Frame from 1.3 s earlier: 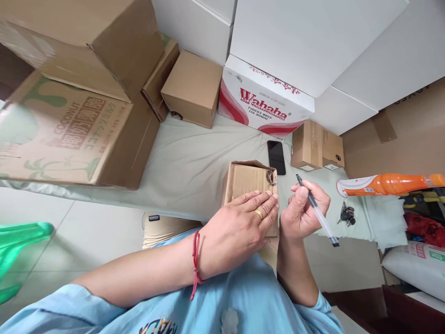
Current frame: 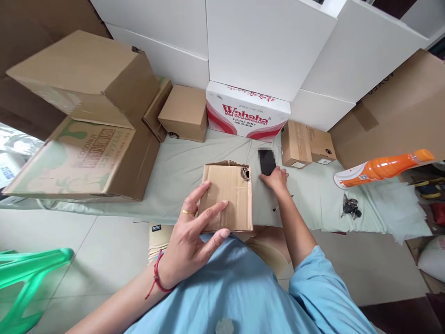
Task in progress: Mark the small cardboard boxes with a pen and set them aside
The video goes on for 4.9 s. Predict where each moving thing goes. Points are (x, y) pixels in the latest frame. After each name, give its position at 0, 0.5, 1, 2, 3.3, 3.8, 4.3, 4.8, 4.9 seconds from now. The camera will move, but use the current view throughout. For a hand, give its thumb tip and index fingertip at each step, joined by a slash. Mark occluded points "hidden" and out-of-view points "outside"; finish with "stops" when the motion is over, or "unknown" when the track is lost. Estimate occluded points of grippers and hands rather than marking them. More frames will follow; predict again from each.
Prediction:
small cardboard box with a dark corner hole: (228, 197) (238, 197) (249, 149) (250, 157) (249, 159) (245, 163) (230, 166) (241, 153) (230, 153)
black smartphone: (267, 161) (275, 190) (273, 149) (289, 173) (288, 183) (265, 194) (257, 202) stops
left hand: (223, 224)/(226, 204) (220, 211)/(224, 188) (236, 161)/(231, 152) (259, 184)/(265, 162) (251, 185)/(263, 163) (245, 187)/(258, 167) (210, 190)/(226, 179) (207, 198)/(193, 168) (215, 195)/(187, 161)
right hand: (262, 176)/(273, 168) (276, 209)/(269, 194) (266, 162)/(268, 156) (274, 188)/(292, 170) (276, 192)/(295, 185) (254, 203)/(272, 192) (259, 189)/(263, 181) (246, 162)/(248, 153) (239, 167)/(243, 156)

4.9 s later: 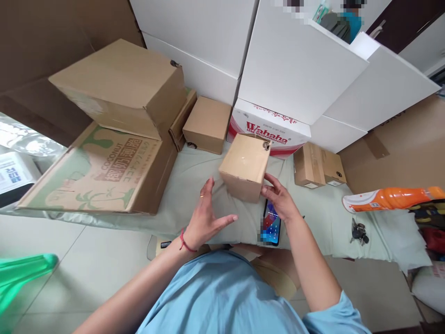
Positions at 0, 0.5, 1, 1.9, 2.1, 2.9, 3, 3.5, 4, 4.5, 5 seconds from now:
small cardboard box with a dark corner hole: (245, 167) (230, 161) (287, 205) (344, 202) stops
small cardboard box with a dark corner hole: (207, 124) (207, 124) (207, 124) (207, 124) (207, 124) (207, 129) (205, 138) (231, 196) (235, 195) stops
black smartphone: (271, 222) (271, 222) (271, 222) (271, 222) (271, 222) (271, 222) (271, 222) (274, 223) (287, 216) (290, 213) (290, 213)
left hand: (237, 216)/(213, 178) (230, 180)/(208, 165) (291, 224)/(276, 196) (226, 194)/(210, 178) (223, 155)/(192, 130) (226, 152)/(195, 128) (224, 163)/(192, 140) (227, 234)/(202, 200) (211, 247)/(208, 225) (230, 265)/(249, 259) (253, 253)/(259, 244)
right hand: (263, 188)/(263, 175) (245, 204)/(253, 184) (317, 251)/(304, 224) (346, 230)/(343, 232) (337, 245)/(337, 247) (327, 254)/(326, 255) (317, 248)/(318, 248) (259, 234)/(283, 222) (276, 229)/(297, 219) (276, 238)/(279, 233) (257, 250)/(258, 241)

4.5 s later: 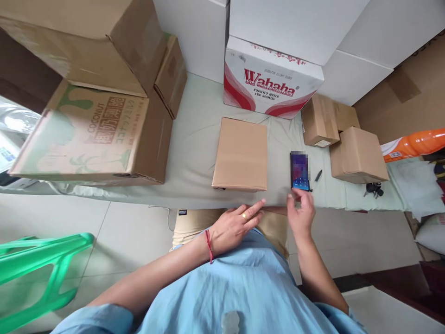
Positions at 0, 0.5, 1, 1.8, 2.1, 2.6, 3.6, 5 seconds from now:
small cardboard box with a dark corner hole: (241, 154) (241, 154) (241, 154) (241, 154) (241, 156) (252, 146) (243, 153) (278, 167)
left hand: (244, 222)/(262, 216) (265, 212)/(270, 205) (265, 211)/(274, 203) (236, 212)/(236, 220) (222, 196)/(214, 172) (250, 192)/(262, 167) (232, 181)/(220, 165) (228, 192)/(234, 180)
right hand: (287, 195)/(289, 192) (270, 205)/(269, 199) (274, 205)/(272, 197) (276, 200)/(273, 200) (258, 195)/(260, 179) (268, 180)/(265, 175) (262, 191)/(263, 179) (299, 196)/(287, 184)

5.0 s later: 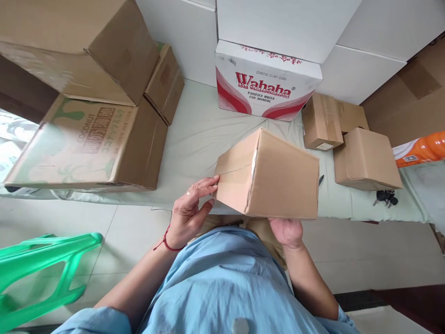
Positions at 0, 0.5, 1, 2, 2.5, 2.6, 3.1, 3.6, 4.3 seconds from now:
small cardboard box with a dark corner hole: (268, 174) (231, 200) (234, 195) (253, 192) (265, 182) (262, 199) (272, 181) (280, 182) (276, 179)
left hand: (214, 201)/(219, 189) (188, 200)/(204, 190) unknown
right hand: (293, 206)/(282, 192) (271, 214)/(270, 189) (289, 212)/(275, 195) (275, 209)/(276, 191) (276, 224)/(283, 202) (279, 233)/(287, 206) (274, 231)/(275, 212) (331, 196)/(324, 183) (321, 191)/(317, 189)

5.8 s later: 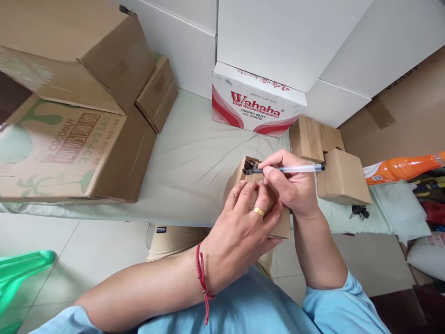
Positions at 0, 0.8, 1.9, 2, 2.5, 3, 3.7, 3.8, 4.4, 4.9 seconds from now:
small cardboard box with a dark corner hole: (259, 195) (258, 195) (258, 196) (259, 196) (258, 195) (258, 198) (257, 149) (260, 145) (261, 141) (262, 141)
clear pen with black grip: (285, 170) (280, 171) (279, 164) (283, 165) (305, 166) (302, 220) (293, 180) (305, 188) (309, 201) (307, 200)
left hand: (278, 236)/(280, 200) (279, 236)/(277, 203) (278, 237)/(278, 201) (278, 237)/(278, 200) (279, 239)/(281, 201) (227, 201)/(232, 184) (251, 161)/(239, 138) (248, 162)/(235, 141) (248, 155)/(241, 152) (243, 154)/(229, 142)
right hand: (265, 168)/(262, 173) (263, 170)/(262, 178) (267, 160)/(264, 166) (269, 161)/(266, 167) (285, 157)/(279, 159) (286, 206)/(291, 211) (281, 169)/(285, 167) (295, 179)/(299, 177) (297, 204)/(306, 193) (273, 205)/(290, 201)

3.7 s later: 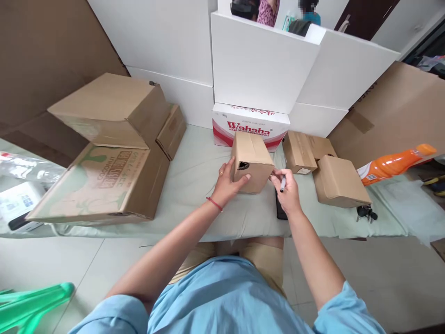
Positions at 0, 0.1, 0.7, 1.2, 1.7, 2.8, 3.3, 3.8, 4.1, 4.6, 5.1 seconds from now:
small cardboard box with a dark corner hole: (252, 162) (254, 159) (254, 156) (255, 155) (255, 156) (257, 149) (257, 148) (257, 147) (254, 159) (257, 160) (260, 156)
clear pen with black grip: (283, 184) (298, 191) (309, 205) stops
black smartphone: (281, 206) (281, 206) (281, 206) (285, 197) (285, 200) (260, 203) (254, 190) (261, 193) (283, 217) (267, 208) (267, 208)
left hand: (248, 173)/(236, 155) (245, 174)/(233, 158) (245, 168)/(239, 167) (241, 168)/(228, 159) (240, 166)/(229, 165) (243, 165)/(241, 166) unknown
right hand: (273, 176)/(277, 175) (289, 185)/(293, 182) (298, 210)/(306, 198) (276, 214)/(292, 209) (286, 204)/(290, 205) (277, 192)/(250, 187) (270, 181)/(243, 177) (278, 183)/(252, 181) (293, 208)/(277, 208) (282, 193)/(284, 192) (253, 175)/(292, 164)

